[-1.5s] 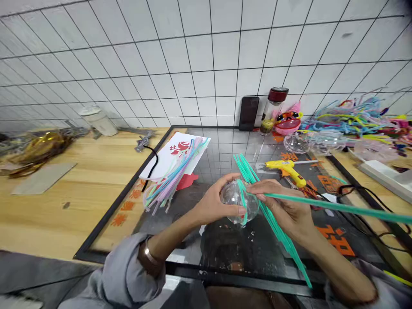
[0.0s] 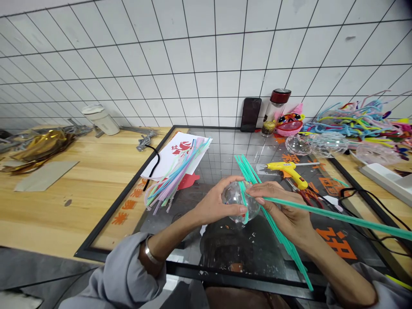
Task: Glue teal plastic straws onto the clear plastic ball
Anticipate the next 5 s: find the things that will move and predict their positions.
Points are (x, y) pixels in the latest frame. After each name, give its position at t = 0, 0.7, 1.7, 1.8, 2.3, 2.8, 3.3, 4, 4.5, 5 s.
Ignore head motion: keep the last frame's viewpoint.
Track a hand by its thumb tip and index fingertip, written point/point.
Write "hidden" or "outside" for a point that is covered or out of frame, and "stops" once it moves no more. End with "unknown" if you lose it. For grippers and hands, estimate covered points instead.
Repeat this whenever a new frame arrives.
single teal pipe cleaner straw: (277, 201) (274, 201) (263, 209) (263, 200) (253, 158) (243, 148) (236, 145) (249, 151) (252, 149) (249, 146)
yellow hot glue gun: (288, 170) (288, 170) (288, 170) (288, 170) (288, 170) (286, 168) (290, 165) (278, 167) stops
left hand: (246, 211)/(243, 180) (246, 208)/(249, 183) (249, 226)/(247, 180) (248, 221)/(243, 177) (247, 215)/(244, 177) stops
right hand: (259, 202)/(250, 197) (257, 202)/(248, 195) (257, 199)/(249, 184) (257, 197)/(252, 180) (253, 194)/(251, 179) (283, 168)/(292, 169) (286, 168)/(295, 171) (273, 179)/(281, 178) stops

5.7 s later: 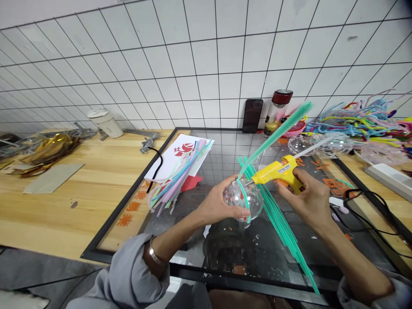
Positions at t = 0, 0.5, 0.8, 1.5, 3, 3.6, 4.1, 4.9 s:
single teal pipe cleaner straw: (259, 151) (257, 150) (264, 157) (265, 158) (266, 158) (267, 160) (267, 159) (263, 157)
right hand: (278, 182)/(287, 182) (281, 181)/(290, 185) (281, 181)/(292, 186) (282, 180)/(293, 187) (285, 180)/(292, 186) (285, 180)/(291, 184) (286, 180)/(292, 185) (286, 179)/(297, 186)

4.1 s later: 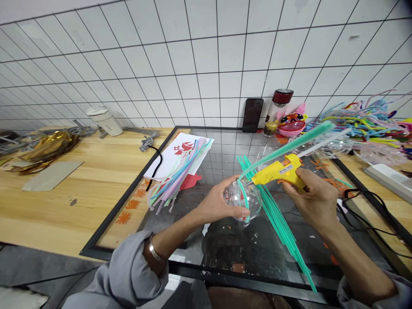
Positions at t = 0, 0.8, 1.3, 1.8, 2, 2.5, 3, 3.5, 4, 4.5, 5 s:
single teal pipe cleaner straw: (267, 158) (263, 156) (260, 154) (268, 164) (277, 172) (280, 184) (279, 190) (278, 194) (277, 190) (277, 200) (277, 212)
right hand: (285, 179)/(291, 184) (285, 178)/(296, 185) (286, 173)/(293, 179) (273, 172)/(279, 161) (255, 191)/(250, 167) (268, 192)/(257, 186) (266, 196)/(256, 193) (266, 198)/(255, 196) (268, 197)/(260, 196) (265, 202)/(260, 201) (262, 211)/(255, 209)

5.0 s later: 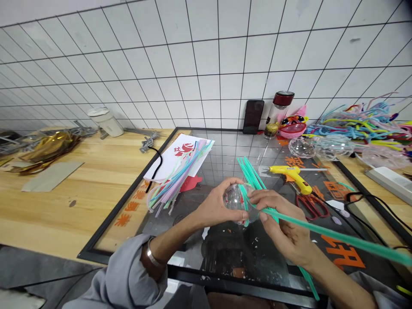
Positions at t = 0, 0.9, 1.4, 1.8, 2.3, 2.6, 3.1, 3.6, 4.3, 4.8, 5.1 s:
clear plastic ball: (241, 203) (240, 202) (240, 202) (241, 201) (240, 202) (242, 203) (243, 203) (249, 209) (252, 213) (256, 223) (253, 215)
single teal pipe cleaner straw: (278, 215) (277, 220) (276, 219) (276, 219) (277, 220) (277, 221) (246, 235) (254, 234) (259, 240) (262, 243) (256, 235)
left hand: (249, 218)/(244, 185) (249, 217)/(244, 185) (250, 216)/(248, 186) (248, 213)/(243, 178) (250, 217)/(248, 188) (249, 237)/(249, 187) (248, 228)/(250, 188) (246, 227)/(255, 221) (250, 224)/(259, 231) (255, 234)/(263, 240) (251, 242)/(260, 221)
right hand: (263, 215)/(256, 213) (260, 217)/(253, 217) (259, 216)/(252, 216) (260, 215)/(252, 214) (260, 213)/(252, 213) (260, 214)/(252, 213) (261, 221)/(248, 214) (264, 196)/(260, 179) (256, 209)/(255, 182) (258, 197)/(256, 184) (268, 182)/(252, 184)

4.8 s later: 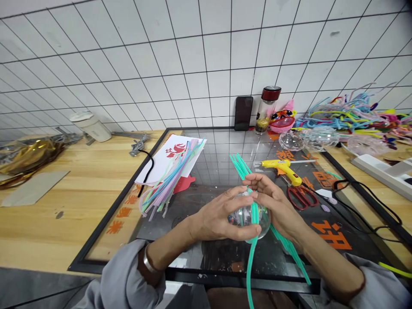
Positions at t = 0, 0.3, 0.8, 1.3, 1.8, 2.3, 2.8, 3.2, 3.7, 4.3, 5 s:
clear plastic ball: (249, 217) (246, 210) (234, 190) (232, 190) (233, 194) (234, 196) (232, 192) (231, 192) (232, 193) (228, 188) (230, 189)
single teal pipe cleaner straw: (255, 236) (249, 229) (206, 169) (204, 160) (208, 161) (210, 160) (208, 159) (209, 158) (210, 156) (220, 164) (224, 166)
yellow hot glue gun: (281, 167) (281, 167) (281, 167) (281, 167) (281, 167) (281, 167) (281, 167) (281, 167) (281, 167) (279, 164) (291, 152)
left hand: (249, 228)/(256, 233) (246, 236)/(252, 215) (235, 205)/(226, 174) (228, 195)/(227, 175) (221, 193)/(232, 175) (225, 197)/(231, 177) (219, 189)/(228, 177) (222, 191)/(229, 174) (231, 196)/(226, 174) (235, 197)/(223, 172) (237, 199)/(226, 173)
right hand: (250, 192)/(247, 180) (258, 176)/(244, 180) (257, 173)/(239, 183) (253, 179)/(239, 179) (255, 185)/(248, 184) (257, 186)/(254, 191) (258, 186)/(251, 185) (256, 189)/(251, 190) (265, 183)/(265, 194) (280, 169)/(291, 169) (284, 159)/(297, 156)

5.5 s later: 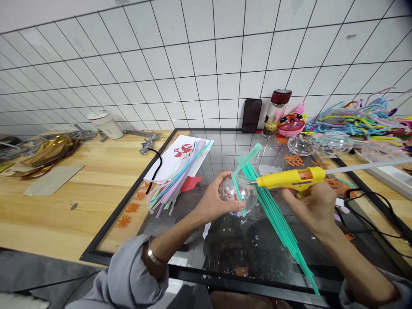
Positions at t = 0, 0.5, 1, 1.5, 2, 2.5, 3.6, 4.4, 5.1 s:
single teal pipe cleaner straw: (241, 167) (248, 173) (251, 174) (249, 174) (249, 174) (249, 175) (251, 177) stops
yellow hot glue gun: (295, 179) (290, 181) stops
left hand: (245, 206)/(236, 177) (248, 210)/(238, 180) (249, 211)/(239, 179) stops
right hand: (283, 185)/(292, 189) (285, 187)/(295, 194) (285, 188)/(293, 195) (286, 187)/(292, 194) (286, 188)/(293, 196) (286, 187)/(288, 191) (284, 188)/(288, 194) (285, 188)/(295, 201) (285, 188)/(297, 203)

